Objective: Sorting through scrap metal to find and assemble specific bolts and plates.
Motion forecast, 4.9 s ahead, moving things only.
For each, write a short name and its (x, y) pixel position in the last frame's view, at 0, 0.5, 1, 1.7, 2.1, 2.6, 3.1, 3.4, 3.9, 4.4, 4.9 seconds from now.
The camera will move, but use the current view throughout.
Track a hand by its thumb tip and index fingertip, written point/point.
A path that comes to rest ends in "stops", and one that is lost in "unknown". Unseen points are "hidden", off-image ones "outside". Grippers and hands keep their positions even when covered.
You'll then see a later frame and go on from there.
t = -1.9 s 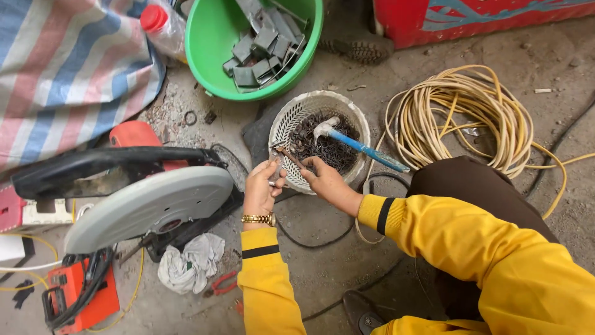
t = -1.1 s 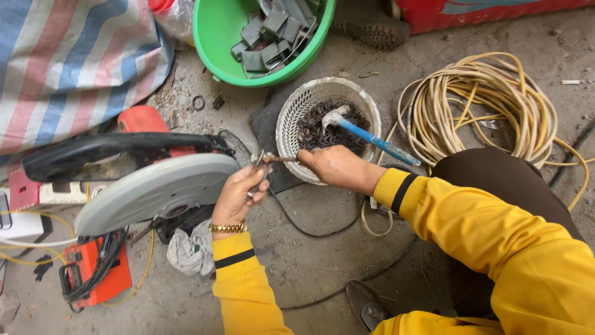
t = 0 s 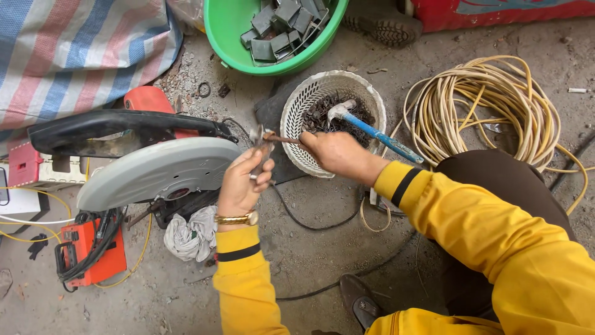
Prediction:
rusty metal rod: (286, 140) (291, 144) (300, 138) (292, 131) (294, 132) (294, 132) (294, 135) (298, 135) (292, 145) (304, 134) (307, 134)
small rusty plate with bolts: (262, 150) (274, 148) (286, 151) (274, 143) (280, 147) (280, 144) (283, 147) (285, 151) (278, 148) (289, 152) (290, 140)
left hand: (259, 150)/(266, 148) (275, 153)/(278, 148) (282, 151)/(285, 150) (275, 149)/(282, 155) (276, 147)/(282, 149) (277, 149)/(283, 149) (279, 151)/(283, 151) (281, 155)/(286, 153) (276, 153)/(281, 157) (283, 153)/(285, 155) (289, 146)/(293, 146)
right hand: (302, 145)/(304, 144) (299, 155)/(306, 163) (313, 145)/(320, 146) (307, 130)/(311, 124) (306, 135)/(313, 134) (312, 130)/(309, 125) (309, 134)/(316, 137) (311, 136)/(319, 130) (305, 148)/(312, 162) (320, 125)/(324, 121) (320, 137)/(332, 140)

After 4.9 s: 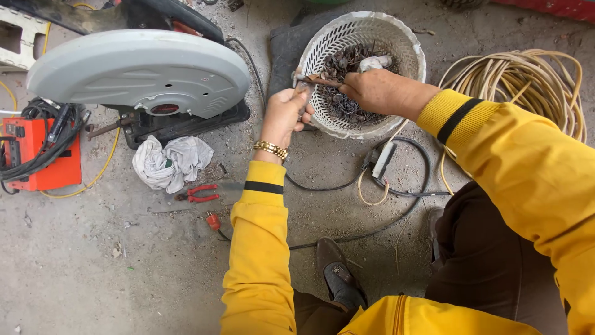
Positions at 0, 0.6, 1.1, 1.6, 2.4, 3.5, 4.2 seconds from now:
rusty metal rod: (328, 83) (342, 74) (366, 80) (359, 98) (367, 109) (367, 109) hidden
small rusty plate with bolts: (301, 86) (326, 87) (360, 81) (358, 97) (370, 98) hidden hidden
white plastic basket: (361, 74) (361, 74) (361, 74) (361, 74) (361, 74) (361, 75) (335, 125)
blue-handled hammer: (410, 122) (410, 122) (410, 122) (410, 122) (410, 122) (410, 122) (360, 151)
red-handled pliers: (199, 194) (199, 194) (199, 194) (199, 194) (204, 194) (347, 80) (328, 118)
left hand: (304, 91)/(308, 94) (318, 87)/(328, 80) (351, 93)/(359, 85) (330, 113)/(327, 107) (225, 185)/(219, 202) (336, 106)/(314, 105) (304, 165)/(297, 157)
right hand: (343, 90)/(355, 96) (362, 88)/(370, 88) (376, 90)/(392, 98) (370, 105)/(382, 112) (428, 97)/(421, 87) (406, 50)/(409, 38) (387, 41)/(392, 24)

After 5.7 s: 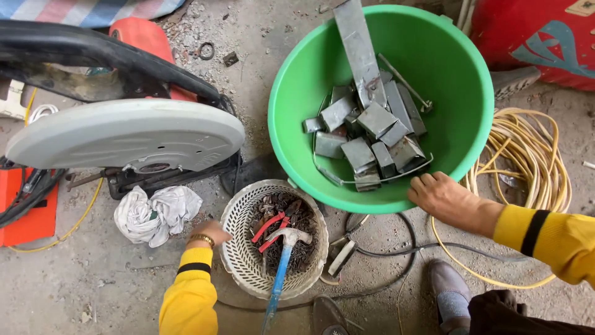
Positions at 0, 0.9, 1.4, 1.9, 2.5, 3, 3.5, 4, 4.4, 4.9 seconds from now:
green plastic basin: (381, 109) (383, 129) stops
long gray metal tube with holes: (359, 51) (379, 89) stops
long bolt with washer: (405, 83) (407, 98) stops
short gray metal tube piece: (377, 120) (368, 113) (361, 108) (340, 177) (341, 177) (334, 178) (325, 174) (256, 222) (292, 223) (292, 223)
short gray metal tube piece: hidden hidden hidden (373, 144) (374, 145) (339, 169) (346, 176) (264, 219) (294, 217) hidden
flat gray metal tube piece: (358, 154) (354, 170) (354, 170) hidden hidden hidden hidden (356, 174) (352, 174) (335, 176)
rust-stained metal tube piece: (406, 154) (402, 166) (399, 172) stops
left hand: (232, 234)/(219, 233) (357, 187)/(354, 179) (341, 177)/(335, 167) (329, 177)/(330, 171) (337, 176)/(332, 173) (309, 176)/(329, 168) (306, 177)/(323, 169) (260, 212)/(243, 208) (280, 206)/(250, 199) (328, 171)/(327, 171)
right hand: (423, 191)/(423, 195) (361, 154)/(363, 126) (361, 125)/(371, 82) (339, 191)/(330, 156) (383, 142)/(375, 135) (334, 177)/(335, 159) (350, 168)/(355, 151) (362, 188)/(345, 160) (362, 189)/(341, 162) (347, 197)/(316, 152)

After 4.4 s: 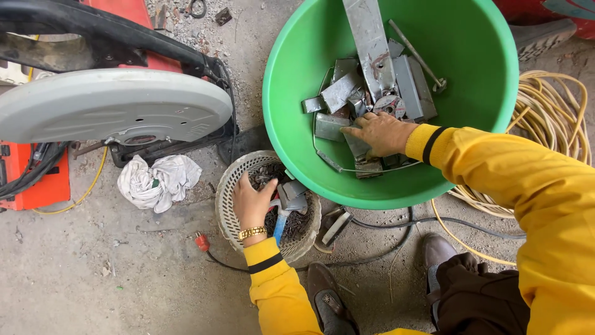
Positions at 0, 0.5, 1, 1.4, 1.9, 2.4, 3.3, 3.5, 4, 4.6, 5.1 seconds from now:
flat gray metal tube piece: (357, 141) (336, 147) (316, 152) (320, 147) (325, 149) (327, 150) (323, 144) (316, 145) hidden hidden (252, 181)
flat gray metal tube piece: hidden hidden hidden (362, 109) (327, 141) (327, 144) hidden hidden hidden hidden (281, 157)
rust-stained metal tube piece: (408, 141) (408, 141) (408, 141) (408, 141) hidden hidden (355, 143) (344, 149) (326, 152) (343, 155) (270, 188)
left hand: (278, 178)/(248, 170) (328, 142)/(329, 140) (312, 157)/(309, 141) (300, 146)/(312, 136) (312, 150)/(319, 141) (318, 154)/(325, 140) (329, 147)/(328, 138) (318, 148)/(326, 136) (298, 154)/(324, 141) (313, 159)/(326, 132) (267, 189)/(260, 150)
right hand: (368, 156)/(346, 128) (349, 169)/(315, 120) (373, 149)/(373, 121) (366, 107)/(371, 79) (332, 135)/(326, 99) (393, 135)/(409, 114) (358, 134)/(344, 112) (346, 144)/(333, 113) (320, 148)/(314, 111) (332, 162)/(335, 122) (340, 126)/(339, 91)

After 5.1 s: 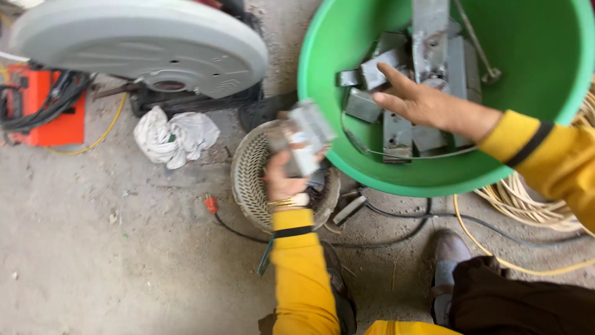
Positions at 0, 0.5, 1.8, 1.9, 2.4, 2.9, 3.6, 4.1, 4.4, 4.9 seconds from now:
long gray metal tube with holes: (430, 39) (430, 39) (415, 52) (401, 69) (395, 98) (398, 99) (392, 85) (421, 68) (417, 45) (419, 9)
long bolt with washer: (475, 39) (475, 39) (475, 39) (475, 39) (475, 39) (446, 23) (458, 20) (459, 73) (498, 45) outside
flat gray metal tube piece: (284, 140) (280, 139) (277, 153) (277, 153) (277, 153) (277, 153) (277, 153) hidden hidden hidden
flat gray metal tube piece: (311, 124) (291, 162) hidden hidden hidden hidden hidden hidden hidden hidden
rust-stained metal tube piece: (299, 151) (291, 163) (312, 167) (312, 167) (312, 167) (312, 167) (312, 167) hidden hidden hidden
left hand: (294, 153)/(290, 115) (293, 145)/(259, 128) (376, 138)/(376, 125) (354, 138)/(365, 127) (368, 144)/(391, 137) (375, 156)/(387, 140) (363, 112)/(391, 109) (389, 78)/(394, 87) (373, 44)/(392, 48) (368, 4)/outside
right hand: (379, 98)/(380, 65) (435, 64)/(443, 58) (413, 63)/(412, 36) (398, 84)/(391, 72) (426, 77)/(408, 71) (452, 47)/(454, 52) (436, 45)/(426, 44) (450, 93)/(418, 77) (465, 51)/(456, 45) (500, 15)/outside

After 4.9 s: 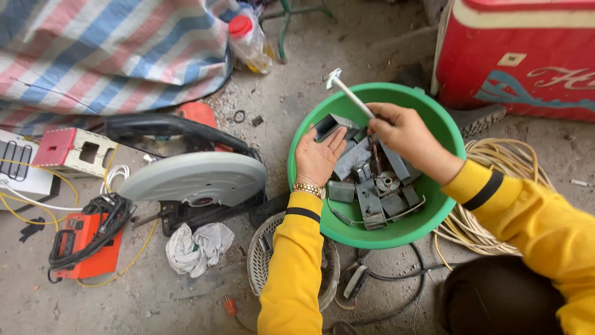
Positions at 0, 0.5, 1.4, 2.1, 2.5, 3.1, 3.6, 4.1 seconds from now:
long gray metal tube with holes: (335, 128) (336, 119) (332, 128) (321, 115) (327, 97) (322, 135) (327, 126) (333, 127)
long bolt with washer: (353, 98) (295, 101) (302, 124) (337, 98) (356, 98) (353, 100) (385, 90) (358, 104)
left hand: (312, 129)/(314, 123) (344, 127)/(324, 119) (332, 134)/(313, 134) (259, 127)/(264, 138) (251, 129)/(276, 134) (296, 125)/(289, 134) (251, 136)/(274, 145) (255, 135)/(273, 142)
right hand: (374, 124)/(366, 105) (357, 135)/(348, 119) (343, 143)/(345, 140) (360, 118)/(352, 123) (368, 116)/(360, 122) (370, 107)/(360, 111) (381, 93)/(377, 95) (359, 106)/(356, 107)

